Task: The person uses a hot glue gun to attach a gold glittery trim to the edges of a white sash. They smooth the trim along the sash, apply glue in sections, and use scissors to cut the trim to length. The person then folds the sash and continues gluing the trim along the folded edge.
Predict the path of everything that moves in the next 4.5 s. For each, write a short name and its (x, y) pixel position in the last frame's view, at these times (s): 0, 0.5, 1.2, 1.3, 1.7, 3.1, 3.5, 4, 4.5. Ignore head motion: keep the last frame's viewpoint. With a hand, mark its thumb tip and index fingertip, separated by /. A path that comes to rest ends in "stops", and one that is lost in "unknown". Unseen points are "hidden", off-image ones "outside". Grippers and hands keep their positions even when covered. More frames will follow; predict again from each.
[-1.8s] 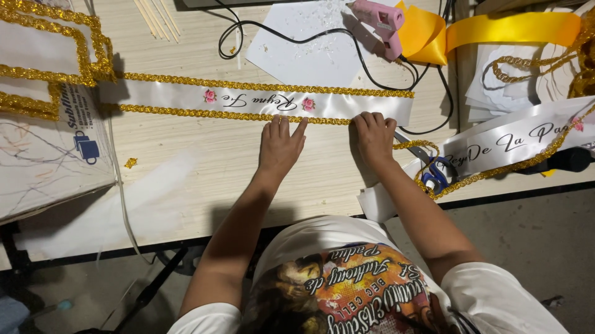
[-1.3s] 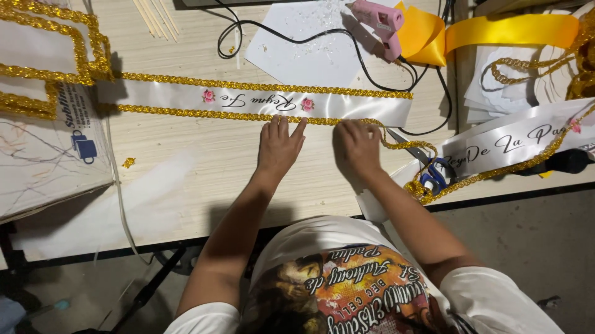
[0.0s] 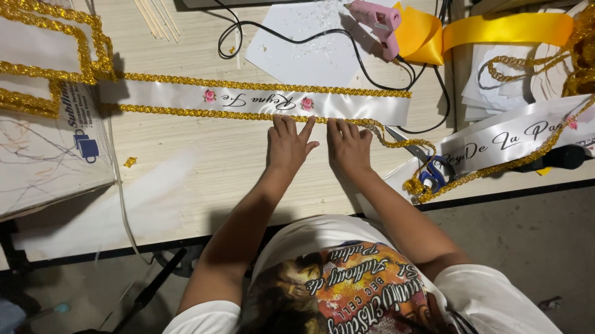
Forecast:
white satin sash printed Reyna Fe: (258, 99) (258, 99) (258, 99) (258, 99) (258, 99) (261, 102) (268, 105) (258, 103) (256, 101)
left hand: (317, 143)/(312, 115) (314, 139)/(309, 111) (289, 129)/(286, 110) (285, 133)/(292, 113) (283, 132)/(288, 111) (287, 123)/(288, 114) (294, 129)/(294, 120) (284, 129)/(286, 119) (281, 128)/(281, 118)
right hand: (333, 138)/(333, 119) (350, 138)/(348, 118) (355, 141)/(352, 126) (356, 142)/(351, 126) (343, 139)/(341, 120) (347, 141)/(348, 121) (363, 138)/(361, 125) (362, 134)/(359, 126) (326, 140)/(328, 134)

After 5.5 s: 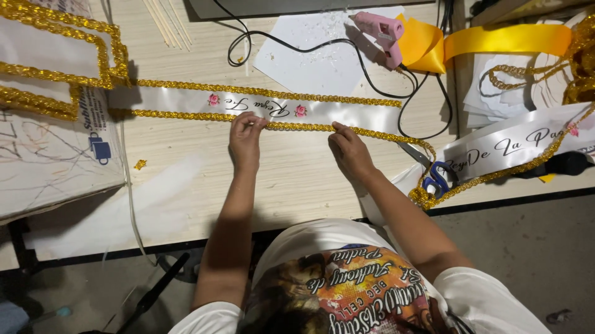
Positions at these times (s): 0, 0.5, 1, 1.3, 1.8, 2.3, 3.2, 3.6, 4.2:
white satin sash printed Reyna Fe: (258, 105) (263, 104) (265, 104) (269, 103) (268, 102) (268, 104) (274, 104) (260, 90) (211, 91)
gold glitter trim: (351, 130) (356, 126) (358, 127) (363, 128) (362, 127) (361, 130) (366, 127) (351, 126) (315, 107)
left hand: (261, 120)/(258, 119) (234, 114)/(231, 113) (207, 122)/(206, 121) (160, 109)/(155, 110) (166, 99)/(140, 106) (166, 104)/(139, 104) (171, 103)/(141, 91) (147, 46)/(144, 25) (71, 59)/(73, 52)
right hand: (332, 141)/(332, 136) (340, 138)/(341, 132) (364, 118)/(368, 112) (385, 120)/(384, 112) (378, 122)/(374, 119) (340, 126)/(364, 125) (379, 123)/(384, 122) (358, 122)/(358, 118) (338, 130)/(339, 117)

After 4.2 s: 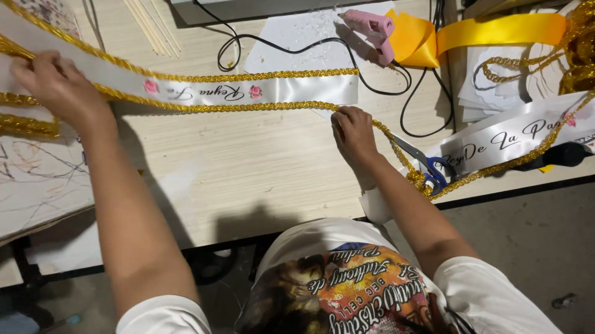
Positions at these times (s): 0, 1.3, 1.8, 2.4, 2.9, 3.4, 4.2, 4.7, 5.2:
gold glitter trim: (310, 105) (309, 110) (310, 100) (312, 113) (312, 114) (309, 115) (307, 119) stops
pink hot glue gun: (374, 28) (374, 28) (374, 28) (374, 28) (374, 28) (374, 28) (371, 22) (376, 70) (335, 107)
left hand: (62, 67)/(64, 61) (281, 120)/(277, 109) (285, 115)/(278, 111) (262, 131)/(255, 122) (321, 127)/(318, 128) (306, 125)/(297, 123) (305, 129)/(300, 124) (310, 124)/(300, 123) (300, 121)/(294, 121)
right hand: (334, 127)/(334, 114) (363, 114)/(367, 109) (330, 135)/(329, 129) (343, 135)/(351, 132) (320, 164)/(311, 151) (382, 73)/(401, 57) (377, 41)/(386, 27) (381, 80)/(379, 65) (345, 116)/(346, 104)

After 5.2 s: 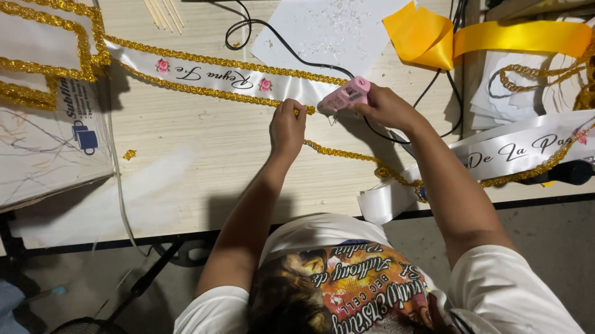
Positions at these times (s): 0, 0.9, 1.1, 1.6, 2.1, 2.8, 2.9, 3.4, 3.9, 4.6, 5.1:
gold glitter trim: (311, 109) (310, 109) (310, 109) (310, 106) (308, 97) (332, 144) (334, 146) (286, 94) (320, 134) stops
pink hot glue gun: (347, 95) (342, 94) (342, 96) (366, 29) outside outside outside outside outside outside (401, 8)
translucent glue stick: hidden hidden hidden hidden hidden outside outside outside (461, 53) (432, 66) (435, 66)
left hand: (305, 109)/(300, 109) (303, 108)/(298, 109) (303, 109)/(299, 110) (304, 112)/(299, 105) (302, 101)/(298, 98) (294, 102)/(290, 96) (291, 102)/(287, 96) (291, 111)/(287, 99) (355, 67)/(358, 43) (387, 41)/(397, 19) (340, 89)/(330, 67)
right hand: (352, 107)/(354, 95) (348, 108)/(353, 93) (352, 113)/(357, 93) (367, 53)/(375, 39) (398, 37)/(408, 20) (196, 17)/(201, 11) (198, 13)/(205, 9) (199, 38)/(208, 18) (417, 41)/(418, 38) (401, 45)/(410, 31) (377, 62)/(389, 42)

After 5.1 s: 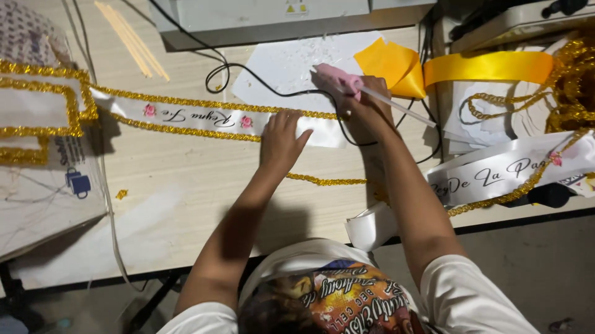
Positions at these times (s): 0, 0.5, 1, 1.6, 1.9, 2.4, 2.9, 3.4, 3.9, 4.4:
gold glitter trim: (294, 175) (289, 143) stops
pink hot glue gun: (341, 81) (347, 108) (313, 146) (298, 144) (298, 143) (305, 139) (319, 138) (334, 135) (349, 133) (358, 133)
translucent glue stick: (398, 107) (453, 105) (393, 101) (371, 89) (366, 92) (368, 92) (382, 92) (393, 91) (405, 87) (411, 87)
left hand: (310, 132)/(299, 113) (285, 141)/(287, 137) stops
right hand: (345, 105)/(355, 86) (369, 109)/(363, 103) (334, 142)/(331, 133) (319, 141)/(323, 135) (318, 141)/(323, 134) (323, 140)/(329, 135) (334, 141)/(339, 133) (347, 141)/(351, 135) (360, 141)/(361, 130) (366, 141)/(370, 134)

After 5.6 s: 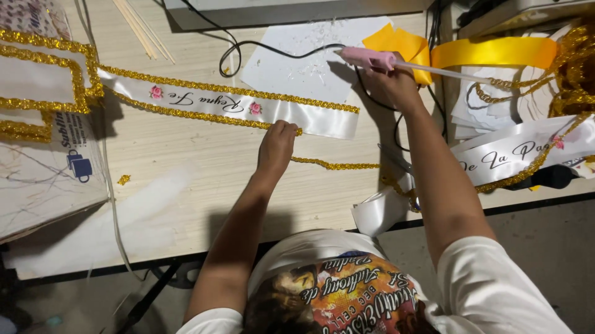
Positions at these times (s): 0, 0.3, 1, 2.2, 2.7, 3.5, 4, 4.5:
translucent glue stick: (451, 73) (442, 73) (434, 67) stops
left hand: (294, 132)/(296, 128) (298, 133)/(296, 128) (277, 133)/(269, 132) (289, 137)/(292, 128) (289, 135)/(292, 128) (289, 136)/(293, 126) (291, 142)/(305, 124) (291, 141)/(304, 123)
right hand: (370, 73)/(378, 61) (370, 81)/(375, 68) (275, 165)/(287, 155) (351, 141)/(355, 140) (352, 136)/(354, 128) (352, 133)/(355, 126) (351, 131)/(360, 131) (353, 131)/(361, 130)

